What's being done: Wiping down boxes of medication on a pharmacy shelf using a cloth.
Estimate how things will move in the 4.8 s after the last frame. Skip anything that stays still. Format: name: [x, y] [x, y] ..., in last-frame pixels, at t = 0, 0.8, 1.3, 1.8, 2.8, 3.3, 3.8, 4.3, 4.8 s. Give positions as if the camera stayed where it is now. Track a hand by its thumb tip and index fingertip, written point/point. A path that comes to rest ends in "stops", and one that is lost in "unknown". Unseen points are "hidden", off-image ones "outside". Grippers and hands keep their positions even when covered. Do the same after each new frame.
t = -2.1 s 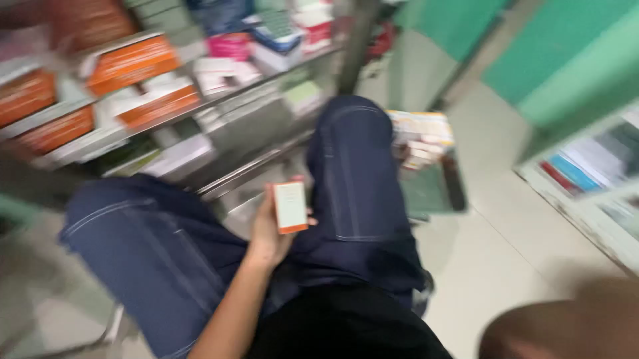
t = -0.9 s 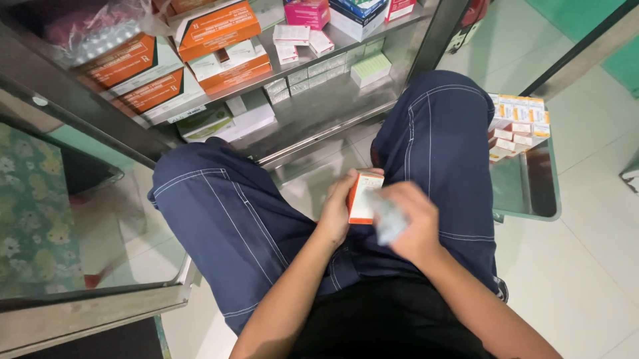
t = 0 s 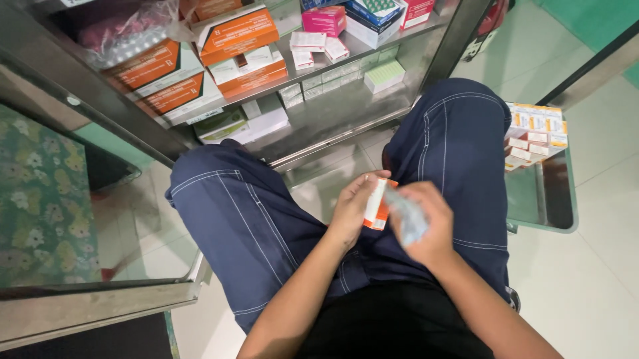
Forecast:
light blue-grey cloth: [407, 216] [397, 238] [407, 224] [407, 217] [425, 208] [413, 221] [400, 245] [417, 220] [427, 212]
left hand: [372, 176]/[386, 172] [374, 179]/[390, 173] [375, 183]/[391, 177] [370, 179]/[386, 174] [383, 183]/[382, 184] [375, 175]/[384, 190] [375, 180]/[387, 194] [367, 182]/[388, 187] [379, 186]/[390, 186]
right hand: [386, 209]/[393, 199] [376, 227]/[381, 211] [387, 221]/[389, 207] [381, 213]/[386, 201] [404, 206]/[409, 196] [389, 213]/[398, 200] [378, 228]/[385, 216] [394, 214]/[399, 203] [409, 205]/[413, 195]

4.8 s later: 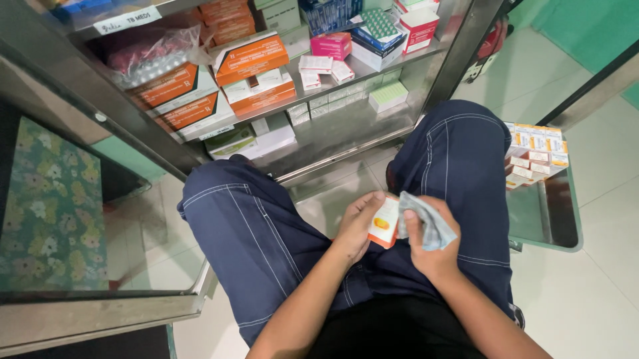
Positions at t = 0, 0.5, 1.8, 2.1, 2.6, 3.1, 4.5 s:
small orange and white medicine box: [384, 221] [382, 228] [374, 215] [378, 219] [384, 217] [383, 211] outside
light blue-grey cloth: [427, 221] [429, 220] [400, 254] [411, 229] [425, 222] [425, 242] [347, 1]
left hand: [380, 196]/[391, 196] [381, 201]/[389, 205] [374, 193]/[387, 192] [375, 186]/[386, 196] [389, 203]/[394, 190] [400, 227]/[399, 191] outside
right hand: [409, 214]/[413, 204] [408, 213]/[414, 204] [379, 243]/[379, 227] [391, 223]/[399, 209] [407, 211]/[414, 201] [404, 226]/[403, 218] [341, 9]/outside

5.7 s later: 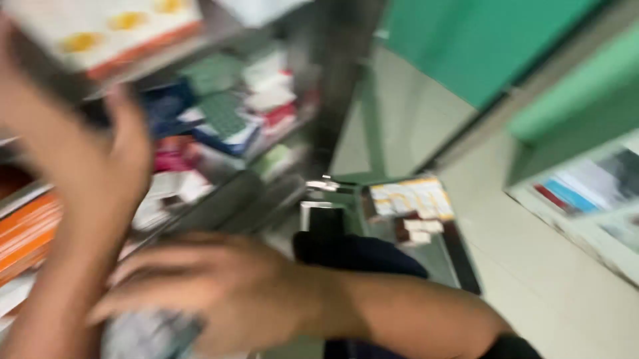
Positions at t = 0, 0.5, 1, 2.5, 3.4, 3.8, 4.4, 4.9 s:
light blue-grey cloth: [150, 334] [423, 223] [426, 241] outside outside outside outside outside
left hand: [119, 90]/[33, 41] [306, 219]/[294, 172] [298, 254]/[285, 204] outside outside outside outside outside
right hand: [188, 333]/[110, 310] [408, 230]/[422, 215] [408, 242]/[430, 238] outside outside outside outside outside

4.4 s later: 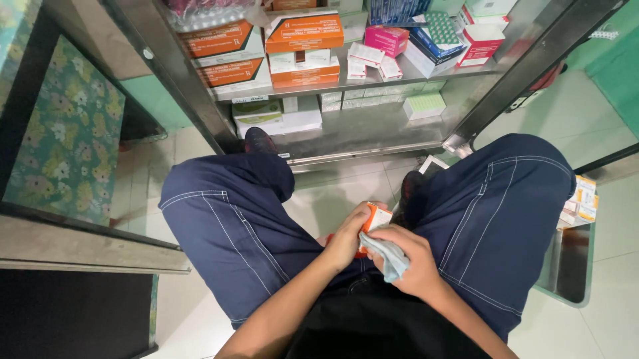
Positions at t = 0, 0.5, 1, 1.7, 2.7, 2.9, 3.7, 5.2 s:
light blue-grey cloth: [387, 255] [401, 236] [407, 228] [409, 227] [392, 248] [404, 232] [387, 250] [393, 251]
right hand: [368, 248]/[369, 233] [383, 239]/[385, 223] [384, 232]/[387, 221] [387, 229]/[388, 218] [374, 242]/[375, 229] [382, 235]/[384, 222] [373, 244]/[374, 229] [376, 240]/[378, 227]

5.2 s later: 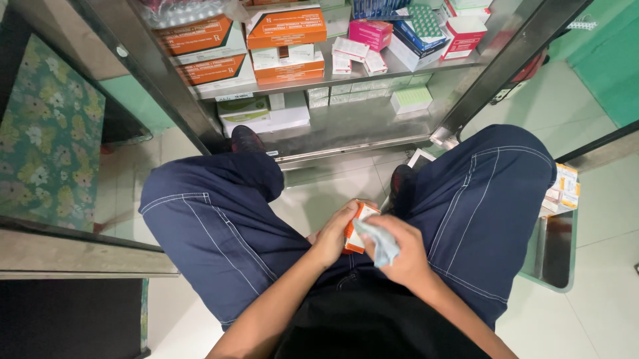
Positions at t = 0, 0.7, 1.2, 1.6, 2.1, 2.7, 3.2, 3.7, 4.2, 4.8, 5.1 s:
light blue-grey cloth: [379, 242] [374, 247] [394, 224] [386, 232] [389, 229] [381, 232] [395, 219] [378, 244] [395, 219] [379, 240] [382, 237]
right hand: [363, 233]/[364, 220] [360, 239]/[362, 223] [374, 225]/[377, 212] [367, 230]/[370, 216] [374, 225]/[376, 214] [366, 226]/[367, 215] [375, 221]/[378, 209] [361, 236]/[363, 222] [376, 220]/[377, 210] [363, 236]/[364, 219] [365, 233]/[366, 218]

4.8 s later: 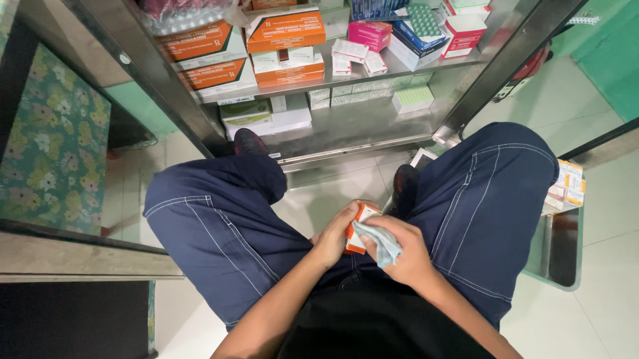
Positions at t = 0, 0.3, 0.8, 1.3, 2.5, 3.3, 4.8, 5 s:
light blue-grey cloth: [380, 241] [384, 239] [387, 230] [389, 228] [390, 228] [394, 225] [386, 229] [386, 232]
left hand: [356, 207]/[379, 205] [356, 206]/[377, 205] [357, 206]/[378, 205] [355, 207]/[377, 206] [357, 208]/[376, 205] [358, 207]/[377, 207] [366, 195]/[377, 199] [366, 195]/[375, 199]
right hand: [364, 238]/[366, 221] [366, 234]/[367, 220] [371, 228]/[373, 215] [371, 228]/[374, 215] [373, 227]/[375, 214] [375, 225]/[376, 213] [373, 225]/[376, 211] [370, 228]/[372, 216]

